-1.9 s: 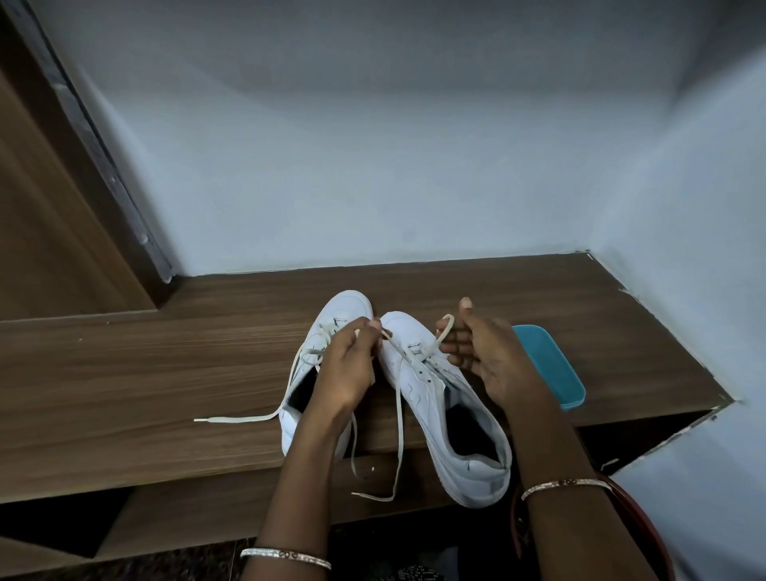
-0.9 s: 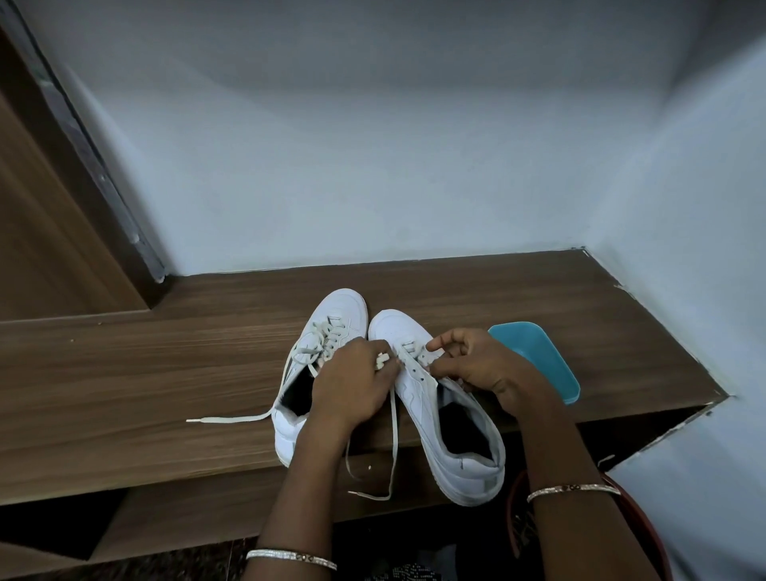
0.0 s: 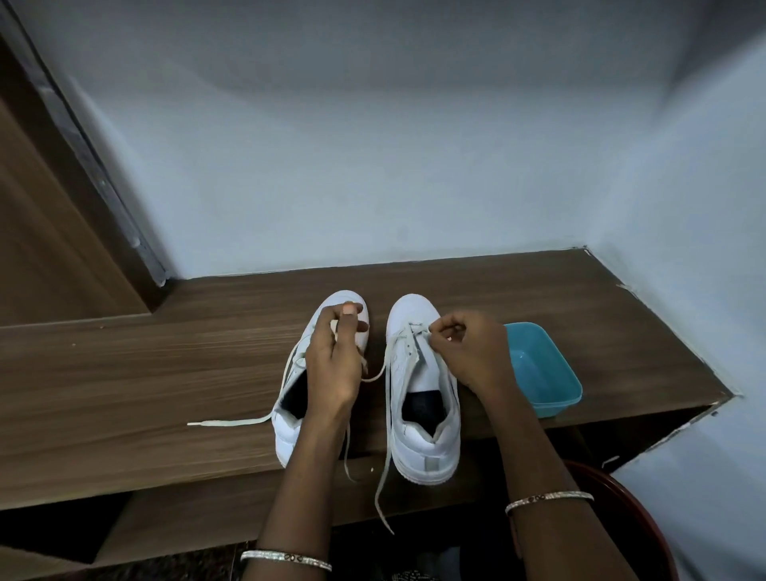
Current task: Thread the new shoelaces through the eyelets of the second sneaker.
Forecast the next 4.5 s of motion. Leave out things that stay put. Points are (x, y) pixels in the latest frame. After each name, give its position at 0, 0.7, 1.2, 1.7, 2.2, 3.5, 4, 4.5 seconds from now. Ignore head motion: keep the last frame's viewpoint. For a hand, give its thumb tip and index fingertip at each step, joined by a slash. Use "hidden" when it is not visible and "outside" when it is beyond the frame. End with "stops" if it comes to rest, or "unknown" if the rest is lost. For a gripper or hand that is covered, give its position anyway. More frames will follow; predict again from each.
white shoelace: (385, 361) (404, 340) (397, 365) (389, 336) (374, 339) (397, 317) (426, 312) (415, 329)
left hand: (348, 305)/(362, 313) (393, 337)/(395, 338) (392, 349)/(386, 369) (389, 299)/(390, 289) (378, 304)/(384, 319) (355, 311)/(357, 300) (335, 315)/(342, 304) (415, 290)/(427, 284)
right hand: (431, 334)/(430, 333) (430, 339)/(432, 327) (435, 341)/(435, 329) (380, 327)/(386, 335) (391, 340)/(391, 329) (417, 294)/(411, 318) (548, 289)/(536, 278) (423, 315)/(420, 329)

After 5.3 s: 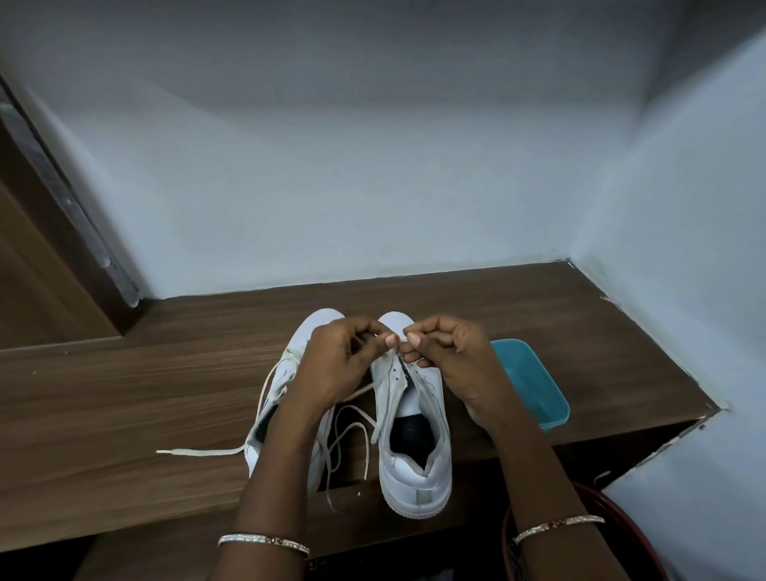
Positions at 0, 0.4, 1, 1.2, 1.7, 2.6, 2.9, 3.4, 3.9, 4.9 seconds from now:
white shoelace: (396, 345) (397, 345) (405, 360) (409, 358) (411, 355) (409, 357) (419, 347) (431, 358) (426, 346) (416, 355)
left hand: (393, 334)/(393, 339) (389, 340)/(396, 336) (403, 353)/(406, 353) (404, 352)/(402, 357) (407, 357)/(406, 356) (409, 362)/(403, 360) (412, 361)/(398, 338) (423, 378)/(376, 315) (421, 380)/(373, 319) (415, 383)/(364, 350)
right hand: (412, 336)/(408, 335) (405, 346)/(413, 341) (408, 359)/(415, 360) (417, 358)/(417, 360) (417, 364)/(411, 357) (413, 351)/(412, 353) (444, 343)/(434, 340) (498, 310)/(499, 310) (451, 334)/(448, 338) (421, 353)/(433, 369)

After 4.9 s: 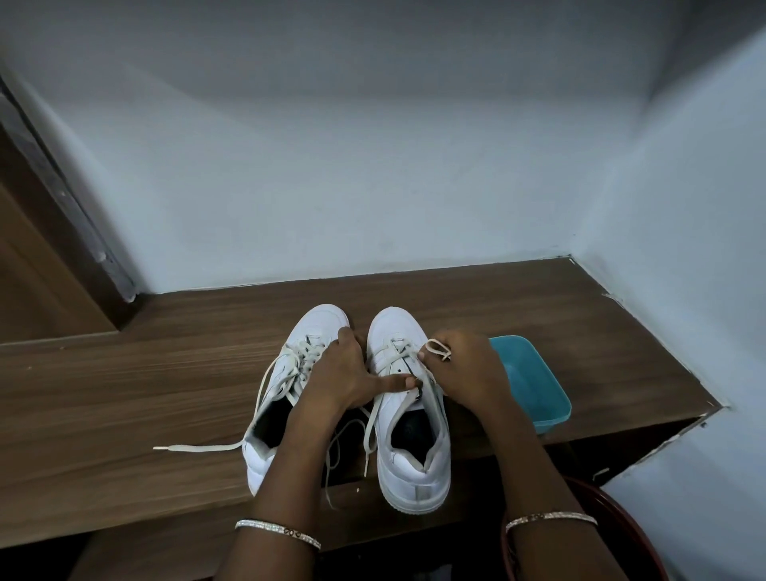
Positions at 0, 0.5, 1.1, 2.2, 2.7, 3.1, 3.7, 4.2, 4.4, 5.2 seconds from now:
white shoelace: (416, 351) (434, 342) (412, 350) (409, 352) (406, 356) (409, 354) (451, 407) (407, 360) (403, 358) (395, 365)
left hand: (415, 380)/(363, 346) (400, 371)/(379, 378) (383, 351)/(373, 364) (374, 347)/(372, 363) (370, 356)/(364, 363) (367, 352)/(369, 350) (415, 387)/(391, 363) (381, 372)/(392, 376) (373, 376)/(390, 385) (375, 377)/(389, 366)
right hand: (422, 349)/(434, 365) (518, 318)/(496, 323) (421, 353)/(430, 359) (440, 353)/(438, 369) (439, 363)/(452, 381) (432, 334)/(457, 329) (454, 356)/(460, 353) (396, 358)/(399, 354) (397, 359)/(392, 353) (409, 363)/(405, 362)

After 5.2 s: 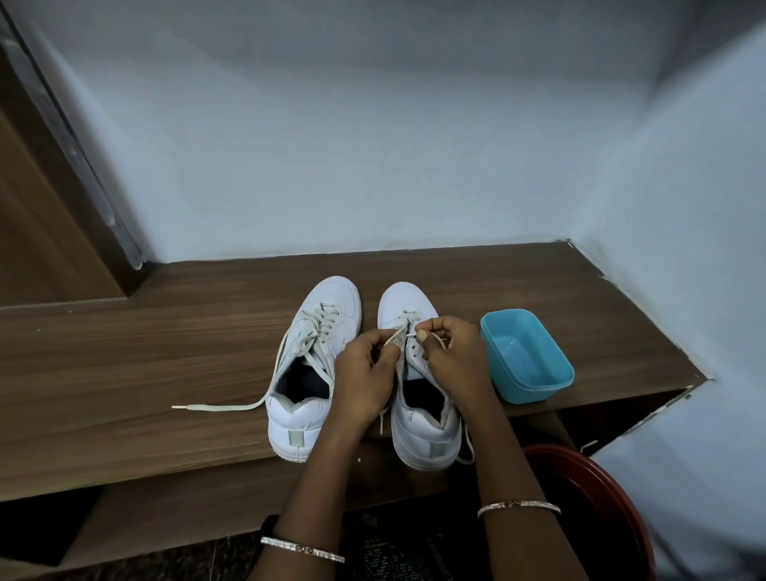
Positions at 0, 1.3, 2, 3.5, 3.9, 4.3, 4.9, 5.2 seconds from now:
white shoelace: (409, 332) (388, 332) (402, 330) (389, 334) (388, 326) (389, 332) (394, 330) (398, 329)
left hand: (391, 342)/(404, 332) (286, 284)/(295, 286) (402, 331)/(400, 319) (390, 328)/(380, 335) (358, 291)/(375, 308) (366, 285)/(359, 313) (386, 318)/(376, 312) (388, 317)/(380, 327)
right hand: (422, 331)/(418, 330) (430, 336)/(435, 323) (431, 332)/(430, 323) (410, 336)/(429, 307) (406, 351)/(419, 306) (410, 348)/(423, 310) (413, 343)/(421, 313) (412, 343)/(417, 315)

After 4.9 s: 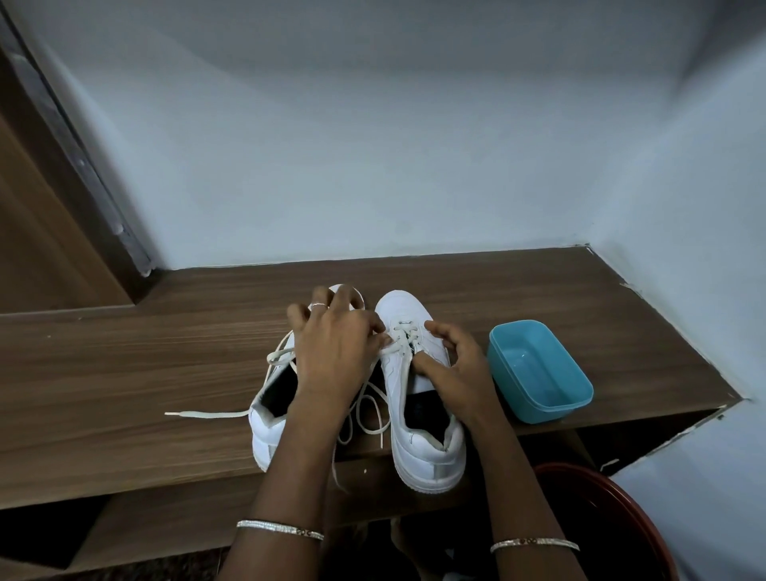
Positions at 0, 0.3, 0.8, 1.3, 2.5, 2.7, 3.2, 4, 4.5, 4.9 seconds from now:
white shoelace: (395, 341) (399, 341) (385, 327) (393, 346) (421, 311) (427, 299) (372, 336) (394, 339) (396, 326) (408, 323)
left hand: (387, 330)/(377, 323) (389, 329)/(381, 339) (384, 289)/(403, 277) (388, 314)/(396, 307) (429, 316)/(449, 297) (404, 290)/(414, 287) (346, 259)/(358, 255) (390, 303)/(409, 286) (383, 303)/(409, 301) (414, 323)/(429, 315)
right hand: (415, 356)/(425, 324) (414, 356)/(419, 326) (405, 324)/(404, 322) (425, 330)/(417, 349) (437, 306)/(433, 311) (447, 293)/(440, 315) (371, 368)/(374, 338) (413, 361)/(421, 328) (426, 316)/(417, 321) (421, 321)/(426, 323)

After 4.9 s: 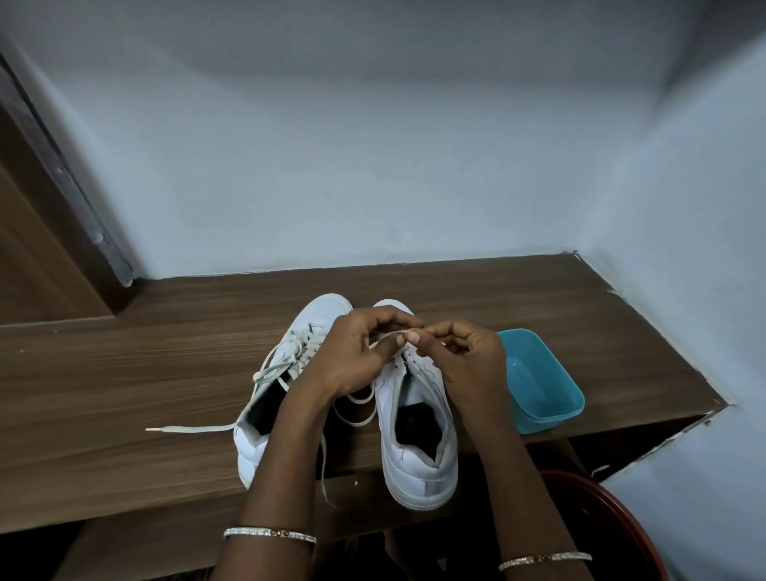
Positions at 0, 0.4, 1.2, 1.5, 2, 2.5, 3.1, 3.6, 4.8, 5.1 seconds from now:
white shoelace: (399, 334) (396, 339) (396, 347) (400, 350) (408, 348) (432, 342) (412, 351) (436, 355) (431, 348) (417, 351)
left hand: (404, 335)/(420, 326) (396, 331)/(399, 331) (404, 344)/(399, 346) (406, 351)/(404, 352) (409, 352)/(404, 353) (424, 369)/(399, 306) (421, 389)/(382, 301) (420, 391)/(384, 299) (402, 367)/(382, 358) (398, 361)/(388, 368)
right hand: (411, 332)/(417, 334) (407, 365)/(408, 334) (418, 355)/(416, 355) (419, 356)/(416, 354) (422, 353)/(415, 350) (485, 322)/(477, 320) (423, 355)/(419, 358) (538, 312)/(535, 326) (464, 317)/(466, 324) (421, 354)/(417, 346)

